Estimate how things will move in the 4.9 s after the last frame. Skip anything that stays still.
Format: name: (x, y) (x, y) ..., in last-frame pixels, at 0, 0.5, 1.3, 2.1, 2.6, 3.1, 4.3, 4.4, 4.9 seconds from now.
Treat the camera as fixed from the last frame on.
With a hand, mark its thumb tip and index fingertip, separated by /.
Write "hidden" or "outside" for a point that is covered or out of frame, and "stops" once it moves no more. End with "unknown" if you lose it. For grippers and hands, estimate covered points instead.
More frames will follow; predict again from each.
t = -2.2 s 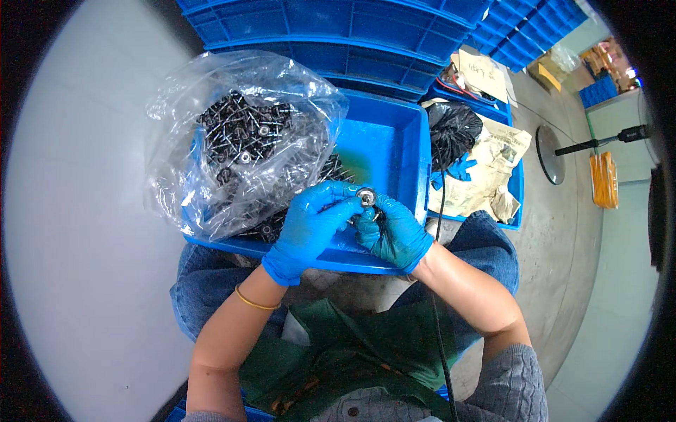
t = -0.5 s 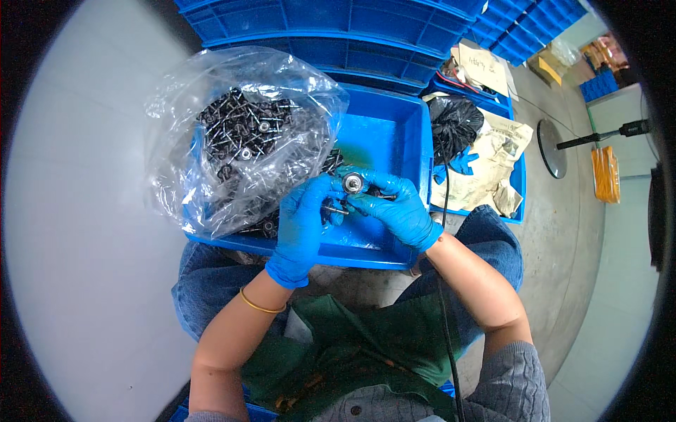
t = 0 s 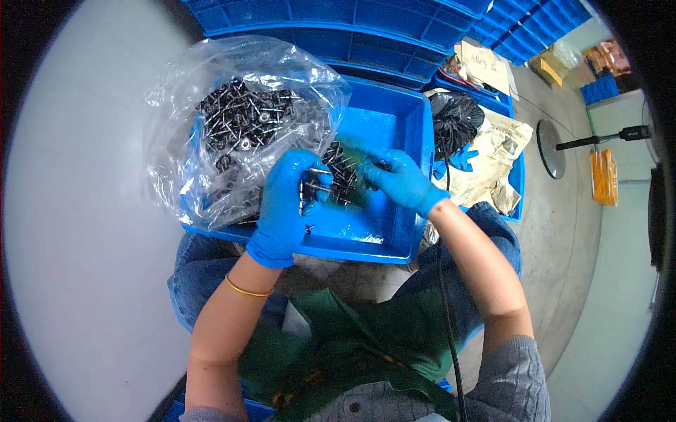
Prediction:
bunch of black metal pinned rotors: (312, 187) (304, 182) (339, 192) (333, 193) (331, 197) (331, 197) (331, 197) (331, 198) (340, 206)
round metal rotor with shaft: hidden hidden (373, 182) (364, 183) (355, 181) (354, 178) (356, 174) (358, 177) (359, 179)
left hand: (307, 163)/(322, 169) (303, 151)/(314, 145) (361, 188)/(366, 174) (353, 184)/(356, 181) (342, 181)/(347, 180) (341, 179)/(346, 178) (347, 184)/(348, 175) (346, 183)/(349, 177) (341, 178)/(350, 184)
right hand: (358, 173)/(347, 155) (327, 194)/(319, 186) (377, 175)/(367, 183) (379, 162)/(365, 171) (365, 183)/(352, 167) (366, 184)/(355, 162) (366, 186)/(355, 157) (363, 186)/(355, 156) (376, 170)/(355, 165)

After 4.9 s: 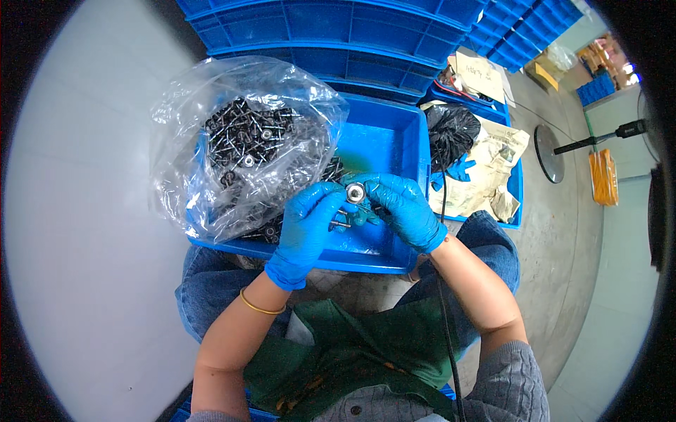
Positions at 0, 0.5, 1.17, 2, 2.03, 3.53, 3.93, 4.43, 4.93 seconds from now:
bunch of black metal pinned rotors: (338, 219) (339, 219) (325, 204) (303, 201) (301, 200) (337, 217) (335, 212) (338, 230) (343, 230)
round metal rotor with shaft: hidden hidden hidden hidden hidden (369, 202) (357, 197) (351, 203) (356, 209)
left hand: (339, 192)/(347, 198) (340, 193)/(348, 194) (351, 205)/(348, 188) (299, 181)/(308, 174) (298, 182)/(306, 172) (370, 224)/(364, 191) (345, 205)/(343, 190) (351, 238)/(352, 201) (358, 229)/(366, 216)
right hand: (372, 184)/(352, 180) (364, 190)/(349, 178) (360, 200)/(348, 172) (357, 177)/(349, 171) (353, 175)/(345, 169) (368, 188)/(350, 188) (370, 197)/(365, 191) (363, 213)/(354, 196) (366, 198)/(357, 200)

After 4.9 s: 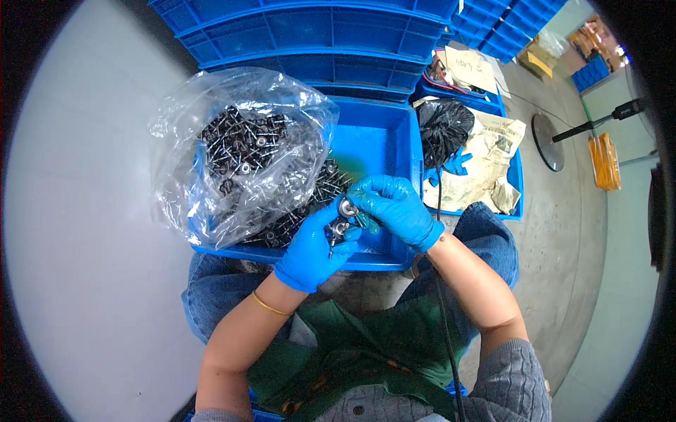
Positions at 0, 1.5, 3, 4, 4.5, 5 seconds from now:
bunch of black metal pinned rotors: (337, 230) (301, 197) (351, 207) (331, 224) (270, 193) (262, 192)
left hand: (351, 227)/(359, 214) (302, 181)/(308, 167) (350, 214)/(355, 186) (334, 197)/(349, 198) (260, 173)/(272, 172) (252, 171)/(261, 158)
right hand: (356, 197)/(348, 200) (345, 162)/(340, 155) (353, 200)/(349, 184) (349, 208)/(337, 184) (377, 154)/(365, 147) (324, 166)/(330, 161)

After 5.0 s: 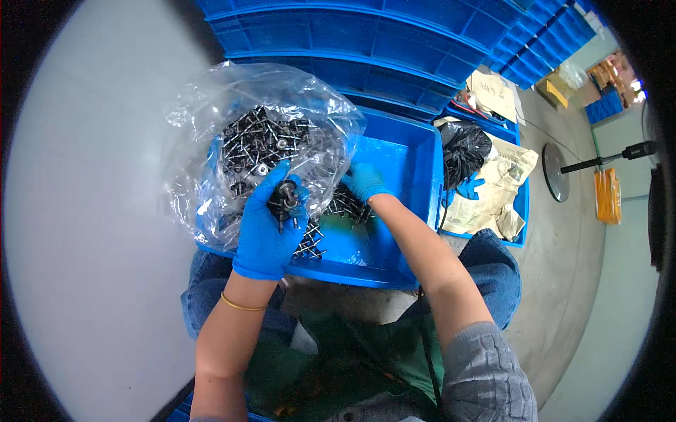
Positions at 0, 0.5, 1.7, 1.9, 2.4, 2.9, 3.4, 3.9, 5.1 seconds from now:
bunch of black metal pinned rotors: (284, 199) (315, 204) (356, 238) (349, 229) (349, 236) (358, 244) (351, 232) (299, 214) (355, 245)
left hand: (276, 177)/(286, 163) (320, 192)/(320, 168) (363, 219)/(372, 213) (372, 225)/(368, 201) (359, 236)/(360, 206) (368, 259)/(379, 218) (349, 227)/(360, 216) (285, 191)/(297, 191) (368, 225)/(378, 211)
right hand: (340, 175)/(346, 170) (355, 170)/(359, 171) (383, 229)/(378, 213) (383, 226)/(380, 210) (386, 226)/(389, 202) (388, 216)/(374, 213) (392, 197)/(377, 197) (352, 182)/(351, 173) (382, 230)/(378, 208)

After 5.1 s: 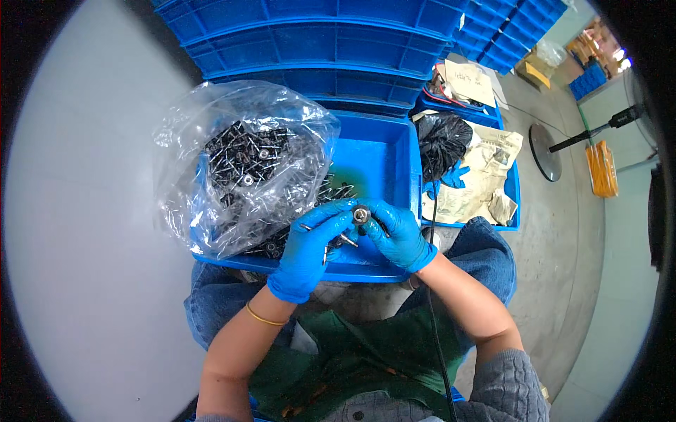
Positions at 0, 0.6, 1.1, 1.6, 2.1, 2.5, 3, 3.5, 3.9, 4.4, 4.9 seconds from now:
bunch of black metal pinned rotors: (335, 241) (327, 228) (343, 239) (340, 241) (344, 243) (343, 240) (341, 237) (341, 237) (341, 236) (341, 237) (283, 189)
round metal rotor with shaft: (361, 215) (352, 208) (357, 209) (351, 216) (355, 222) (352, 219) (349, 217) (350, 215) (347, 213) (346, 213) hidden
left hand: (345, 220)/(354, 206) (342, 216)/(343, 201) (353, 234)/(358, 210) (354, 252)/(365, 214) (359, 249)/(366, 221) (354, 253)/(364, 220) (353, 249)/(357, 218) (346, 237)/(357, 211) (344, 248)/(354, 217) (343, 241)/(353, 214) (272, 173)/(281, 173)
right hand: (361, 224)/(355, 203) (363, 221)/(359, 206) (365, 217)/(366, 197) (362, 220)/(351, 208) (363, 213)/(355, 214) (367, 221)/(354, 212) (362, 228)/(347, 205) (363, 225)/(349, 201) (361, 223)/(349, 199) (361, 213)/(347, 198) (386, 181)/(374, 172)

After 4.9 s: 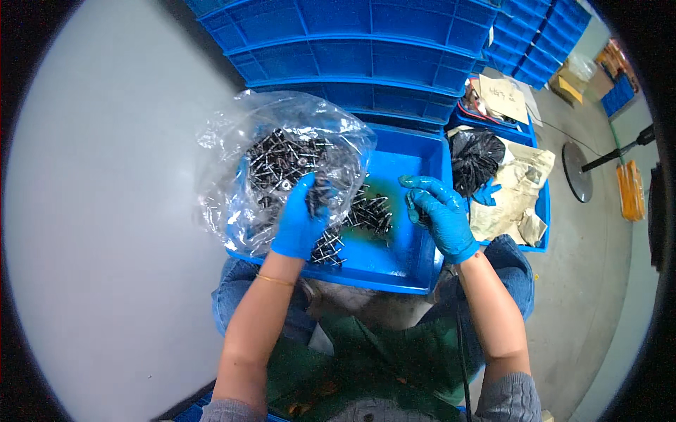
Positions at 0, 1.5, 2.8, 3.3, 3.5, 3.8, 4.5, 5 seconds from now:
left hand: (310, 181)/(318, 181) (332, 194)/(334, 182) (340, 189)/(346, 177) (345, 191)/(350, 182) (345, 195)/(347, 182) (378, 216)/(386, 204) (373, 215)/(378, 212) (352, 199)/(356, 188)
right hand: (415, 195)/(404, 185) (372, 203)/(377, 205) (388, 196)/(384, 190) (390, 202)/(389, 198) (388, 202)/(390, 200) (396, 199)/(384, 209) (387, 211)/(378, 220) (409, 190)/(401, 182)

